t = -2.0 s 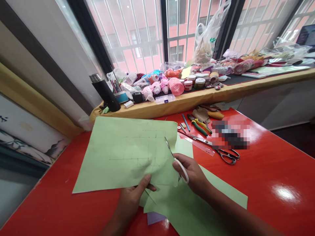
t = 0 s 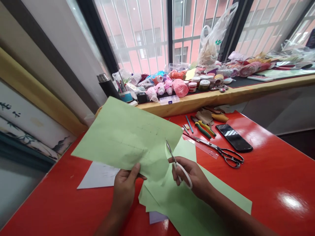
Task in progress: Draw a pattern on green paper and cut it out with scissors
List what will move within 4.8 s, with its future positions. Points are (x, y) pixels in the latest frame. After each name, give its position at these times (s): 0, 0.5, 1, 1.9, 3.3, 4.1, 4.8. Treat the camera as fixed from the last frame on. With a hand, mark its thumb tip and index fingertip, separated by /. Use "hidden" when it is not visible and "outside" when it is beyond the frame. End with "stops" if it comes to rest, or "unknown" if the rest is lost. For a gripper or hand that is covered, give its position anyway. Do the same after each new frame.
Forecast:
green paper sheet with drawn pattern: (129, 139) (133, 133) (143, 136) (148, 134) (150, 134) (160, 136) (160, 138)
white-handled scissors: (177, 166) (171, 180) (166, 192) (168, 189) (169, 189) (168, 191) (168, 192)
left hand: (140, 162)/(143, 171) (118, 151)/(125, 149) (118, 147)/(126, 147) (128, 142)/(134, 144) (132, 141)/(135, 144) (137, 146)/(141, 147) (139, 147)/(144, 148)
right hand: (174, 165)/(167, 163) (164, 186)/(162, 180) (159, 202)/(158, 194) (162, 198)/(159, 190) (164, 198)/(161, 190) (164, 200)/(160, 192) (164, 203)/(160, 194)

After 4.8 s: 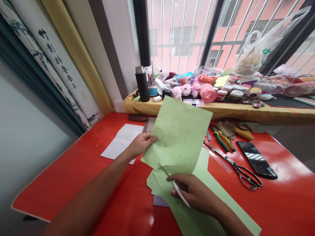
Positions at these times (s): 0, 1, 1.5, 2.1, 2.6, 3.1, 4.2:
green paper sheet with drawn pattern: (178, 135) (178, 137) (177, 137) (178, 138) (179, 138) (183, 141) (190, 141)
left hand: (159, 137)/(160, 139) (160, 137)/(160, 140) (161, 138)/(160, 141) (161, 138)/(161, 141) (162, 139)/(162, 141) (164, 141)/(165, 144) (168, 143)/(169, 147)
right hand: (169, 192)/(166, 184) (169, 191)/(167, 185) (169, 191)/(166, 183) (169, 192)/(167, 187) (169, 191)/(167, 184) (169, 191)/(169, 187) (170, 190)/(171, 191)

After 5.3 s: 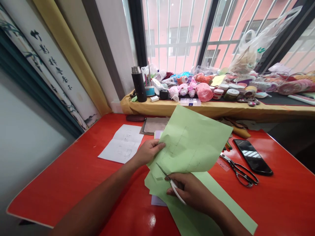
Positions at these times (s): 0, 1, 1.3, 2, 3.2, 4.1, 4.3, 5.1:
green paper sheet with drawn pattern: (191, 141) (192, 142) (194, 142) (160, 126) (161, 142) (149, 131) (146, 127) (155, 139)
white-handled scissors: (171, 182) (171, 183) (171, 183) (177, 178) (192, 161) (196, 158) (190, 161) (191, 162)
left hand: (168, 143)/(168, 147) (169, 146)/(168, 151) (169, 147)/(167, 153) (146, 131)/(148, 133) (151, 148)/(152, 145) (143, 136)/(142, 135) (141, 135)/(142, 135) (151, 146)/(152, 146)
right hand: (169, 191)/(172, 191) (169, 191)/(179, 190) (168, 191)/(180, 190) (169, 185)/(167, 177) (186, 154)/(184, 160) (195, 151)/(186, 152) (187, 156)/(180, 157) (182, 155)/(184, 161)

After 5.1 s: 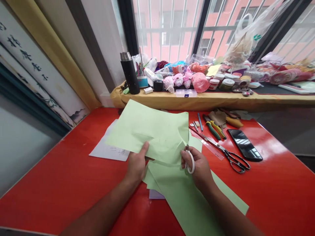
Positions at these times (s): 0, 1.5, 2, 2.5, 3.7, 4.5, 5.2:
green paper sheet with drawn pattern: (150, 133) (127, 127) (133, 128) (143, 132) (151, 134) (137, 129) (140, 129)
white-handled scissors: (188, 155) (208, 145) (243, 152) (280, 159) (195, 143) (182, 157) (183, 157)
small green paper scrap: hidden (199, 136) hidden hidden (275, 152) stops
left hand: (147, 141)/(147, 141) (133, 137)/(133, 138) (136, 153)/(134, 139) (145, 142)/(144, 141) (155, 147)/(149, 139) (142, 140)/(141, 135) (142, 142)/(140, 131)
right hand: (180, 149)/(181, 154) (203, 136)/(203, 144) unknown

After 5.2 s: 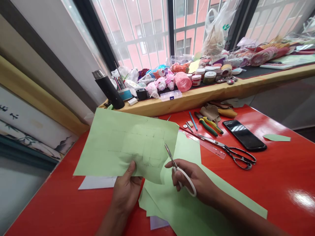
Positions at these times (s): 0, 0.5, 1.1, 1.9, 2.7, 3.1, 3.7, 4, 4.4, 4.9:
green paper sheet with drawn pattern: (129, 146) (135, 146) (133, 150) (136, 151) (129, 152) (128, 153) (128, 154) stops
white-handled scissors: (178, 169) (180, 168) (182, 166) (182, 166) (182, 165) stops
left hand: (133, 160)/(130, 148) (138, 162)/(133, 150) (142, 164)/(139, 152) (149, 166)/(148, 166) (146, 165)/(148, 173) (147, 166)/(148, 185) (149, 168)/(149, 183) (148, 169)/(149, 183) (149, 168)/(147, 186) (148, 168)/(148, 187)
right hand: (173, 170)/(166, 169) (176, 168)/(173, 175) (178, 167)/(177, 176) (176, 168)/(178, 175) (176, 168)/(178, 175) (177, 167)/(179, 175) (177, 165)/(178, 172) (177, 165)/(180, 173) (177, 165)/(176, 170) (177, 165)/(176, 169)

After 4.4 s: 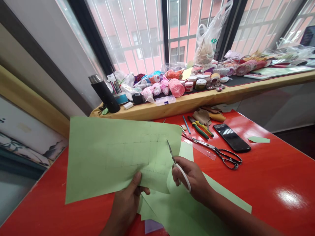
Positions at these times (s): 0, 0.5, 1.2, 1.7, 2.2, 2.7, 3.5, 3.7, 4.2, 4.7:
left hand: (144, 171)/(142, 189) (143, 171)/(143, 190) (144, 172)/(144, 189) (142, 171)/(145, 194) (143, 173)/(144, 194) (142, 173)/(144, 195) stops

